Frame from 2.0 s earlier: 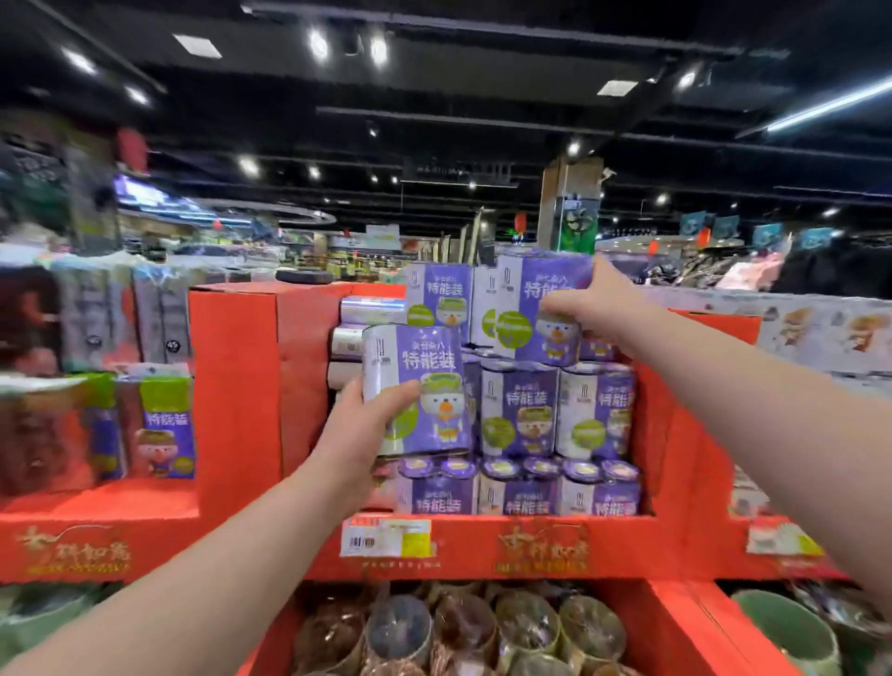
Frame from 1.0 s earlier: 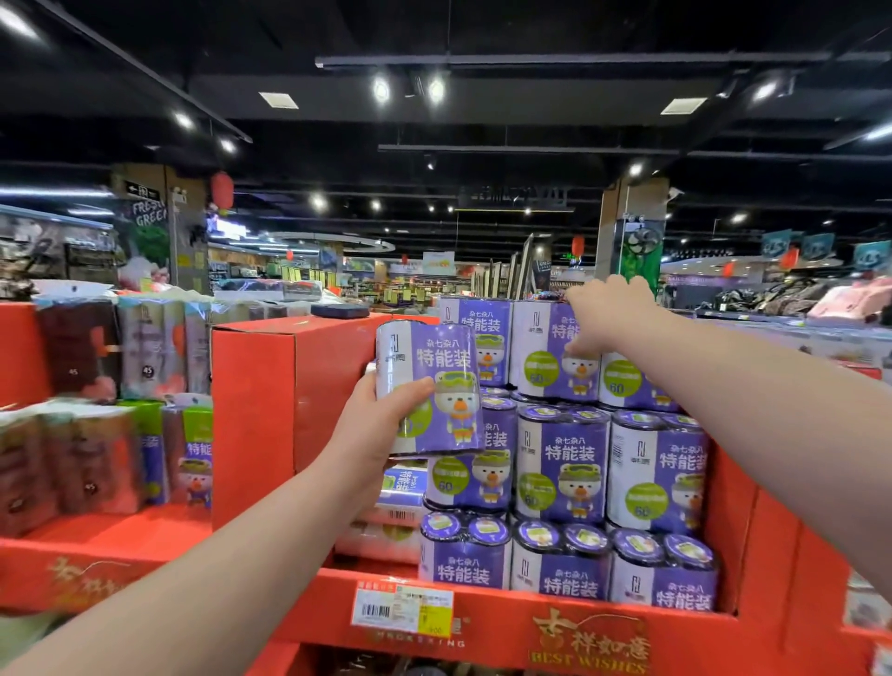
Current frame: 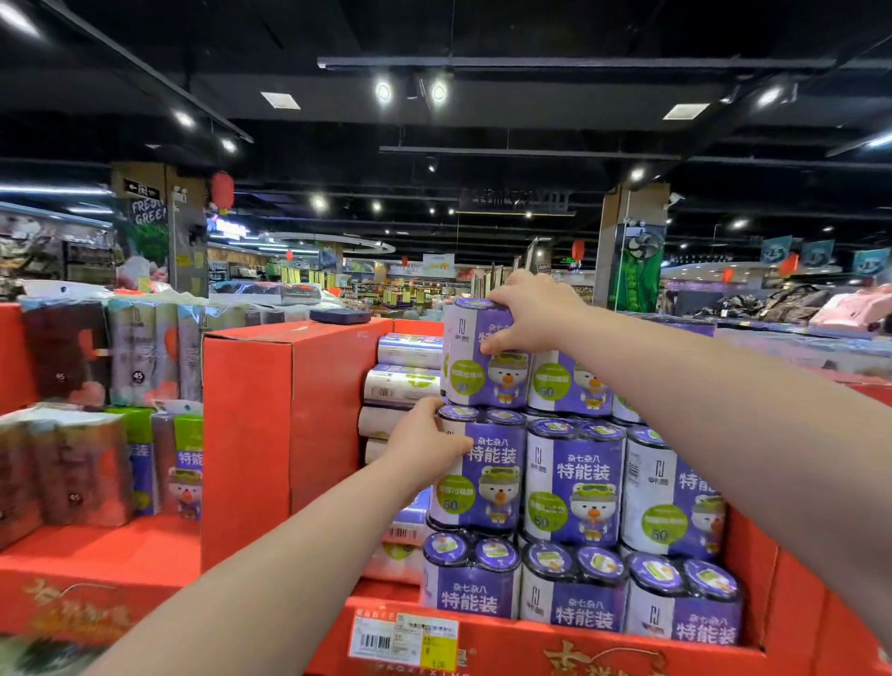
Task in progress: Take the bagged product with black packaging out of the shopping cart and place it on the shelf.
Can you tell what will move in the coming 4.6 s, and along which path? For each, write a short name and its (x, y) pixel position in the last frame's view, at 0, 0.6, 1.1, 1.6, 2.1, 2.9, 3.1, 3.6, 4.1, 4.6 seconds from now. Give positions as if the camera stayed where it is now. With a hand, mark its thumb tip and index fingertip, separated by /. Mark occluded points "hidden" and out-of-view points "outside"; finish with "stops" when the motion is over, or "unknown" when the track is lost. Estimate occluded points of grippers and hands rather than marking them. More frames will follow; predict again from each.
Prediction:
left hand: (473, 439)/(446, 400) (466, 434)/(446, 402) (460, 470)/(438, 429) outside/(342, 667) unknown
right hand: (473, 347)/(486, 303) (494, 351)/(494, 302) (493, 396)/(480, 358) outside/(365, 669) unknown

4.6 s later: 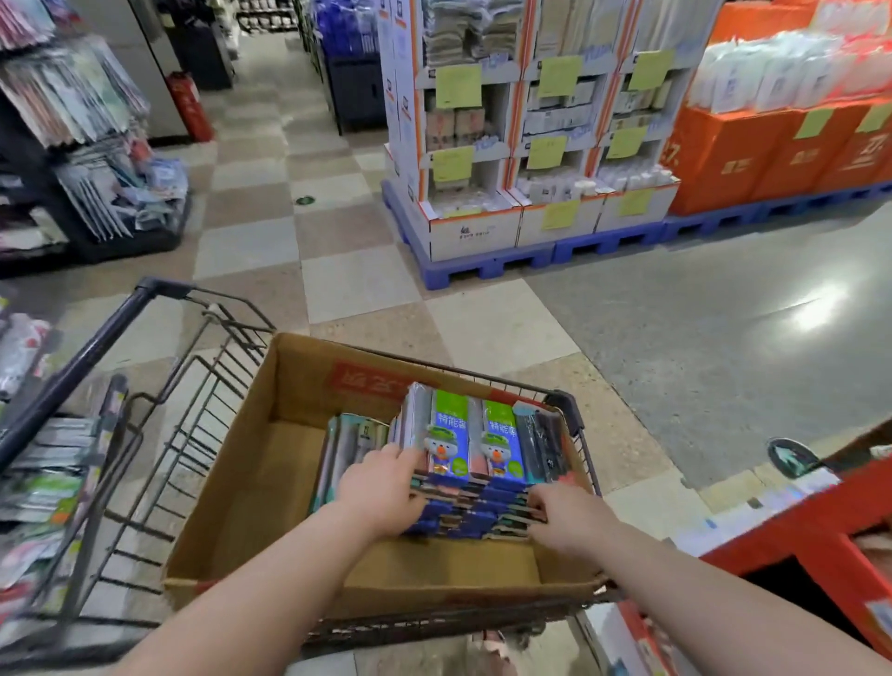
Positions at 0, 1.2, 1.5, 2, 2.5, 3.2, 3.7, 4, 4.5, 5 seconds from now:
gray three-roll garbage bag pack: (351, 453) (357, 473) (356, 471) (346, 456) (398, 409) (769, 565) outside outside outside outside
left hand: (426, 488)/(421, 445) (373, 467)/(321, 472) (372, 472)/(325, 471) (350, 455)/(320, 446) (390, 419)/(406, 410) (779, 542)/(756, 520) outside outside outside outside
right hand: (525, 522)/(524, 501) (441, 454)/(445, 442) (441, 455)/(444, 442) (427, 448)/(429, 440) (428, 382)/(421, 411) outside unknown

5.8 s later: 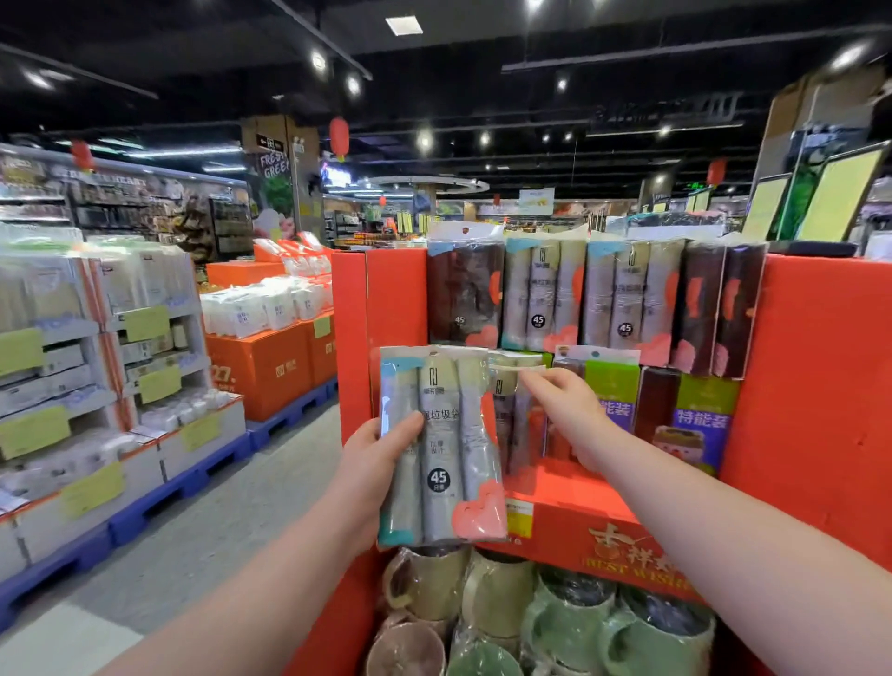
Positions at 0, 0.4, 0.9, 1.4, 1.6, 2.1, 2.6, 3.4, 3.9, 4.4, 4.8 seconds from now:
gray three-roll garbage bag pack: (516, 418) (474, 389) hidden hidden hidden hidden hidden hidden hidden hidden hidden
gray three-roll garbage bag pack: (440, 446) (533, 398) (497, 432) (502, 424) stops
left hand: (422, 418)/(423, 422) (466, 430)/(458, 429) (461, 478)/(459, 467) (461, 522)/(450, 490) (455, 604)/(437, 565) outside unknown
right hand: (517, 370)/(517, 383) (549, 391)/(545, 392) (502, 441)/(540, 438) (517, 459)/(521, 437) (481, 554)/(478, 517) outside unknown

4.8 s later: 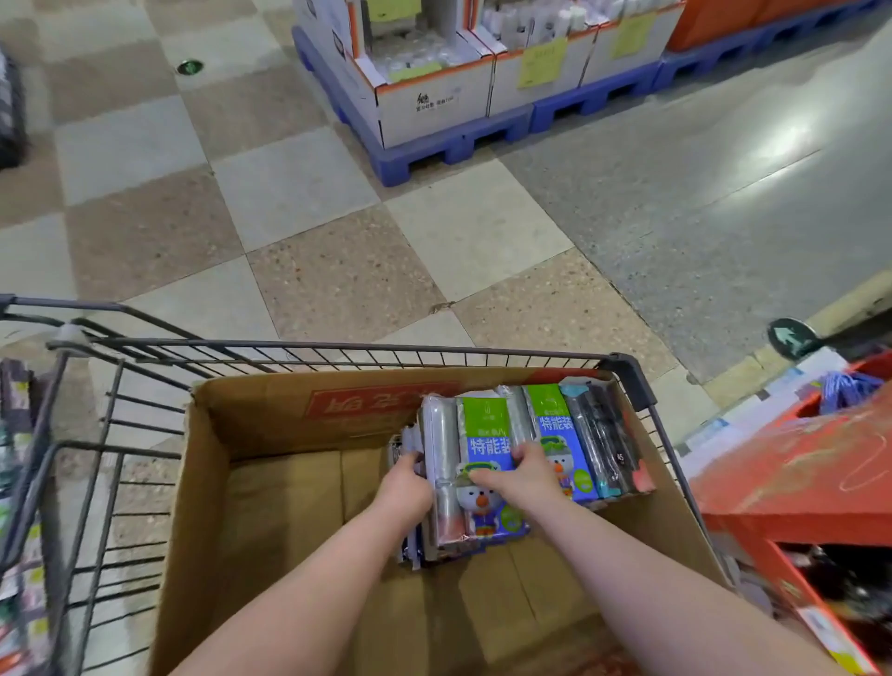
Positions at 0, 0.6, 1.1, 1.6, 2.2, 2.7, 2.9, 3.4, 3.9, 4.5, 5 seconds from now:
gray three-roll garbage bag pack: hidden (446, 470) (460, 477) (581, 506) outside hidden hidden hidden hidden hidden hidden
blue-green cartoon garbage bag pack: (471, 464) (529, 461) (550, 496) (718, 557) hidden hidden hidden hidden hidden hidden hidden
left hand: (426, 479)/(419, 453) (463, 460)/(432, 456) (468, 461)/(441, 453) (570, 484)/(548, 462) outside unknown
right hand: (470, 473)/(509, 454) (539, 464)/(557, 454) (557, 497)/(562, 485) (720, 549)/(708, 527) unknown

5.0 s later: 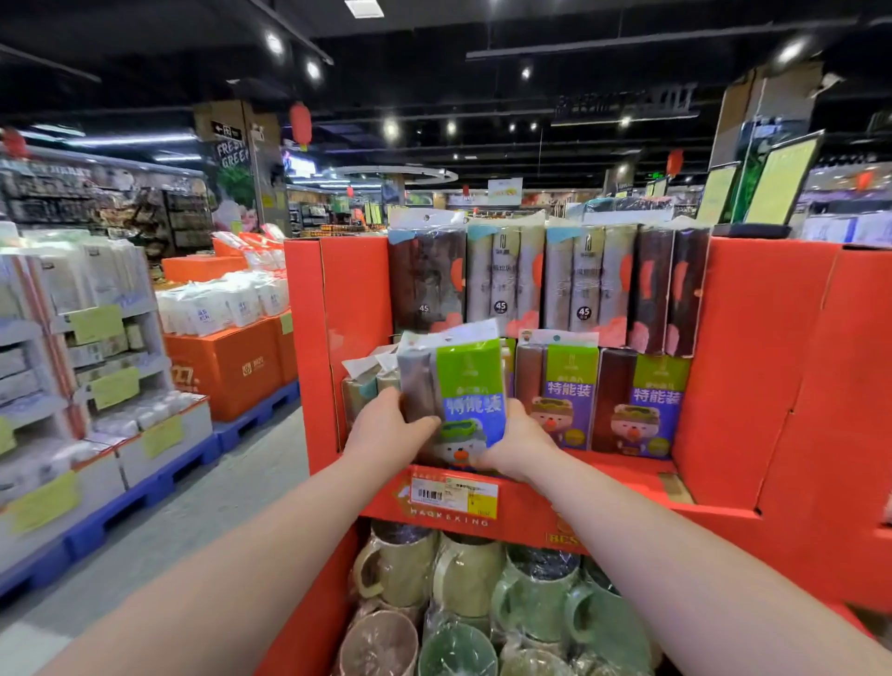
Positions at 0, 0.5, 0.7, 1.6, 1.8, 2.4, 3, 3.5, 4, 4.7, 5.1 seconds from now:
blue-green cartoon garbage bag pack: (453, 397) (444, 419) (446, 418) (440, 413) stops
left hand: (433, 415)/(410, 403) (417, 435)/(398, 409) (417, 432)/(394, 415) (416, 547)/(403, 517) (421, 625)/(404, 591) outside unknown
right hand: (463, 460)/(487, 419) (456, 473)/(475, 460) (448, 461)/(483, 452) (470, 529)/(475, 453) (449, 626)/(438, 574) outside unknown

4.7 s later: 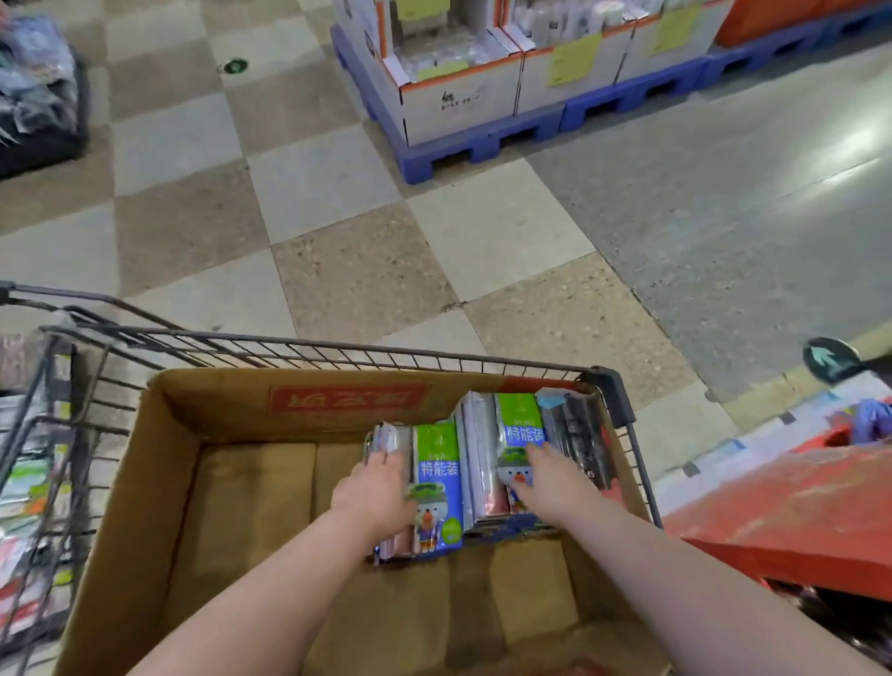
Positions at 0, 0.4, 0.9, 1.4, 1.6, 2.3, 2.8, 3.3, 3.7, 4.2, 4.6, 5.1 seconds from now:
blue-green cartoon garbage bag pack: (505, 449) (495, 457) (491, 471) (553, 520) (671, 598) hidden hidden hidden hidden hidden hidden hidden
blue-green cartoon garbage bag pack: (421, 488) (418, 489) (419, 504) (453, 500) (541, 537) outside hidden hidden hidden hidden hidden hidden
left hand: (417, 494)/(399, 452) (417, 480)/(376, 451) (425, 494)/(403, 478) (456, 485)/(449, 463) (543, 525)/(538, 498) outside unknown
right hand: (510, 475)/(529, 442) (486, 492)/(516, 447) (494, 489)/(516, 483) (559, 535)/(566, 507) (677, 612)/(670, 584) unknown

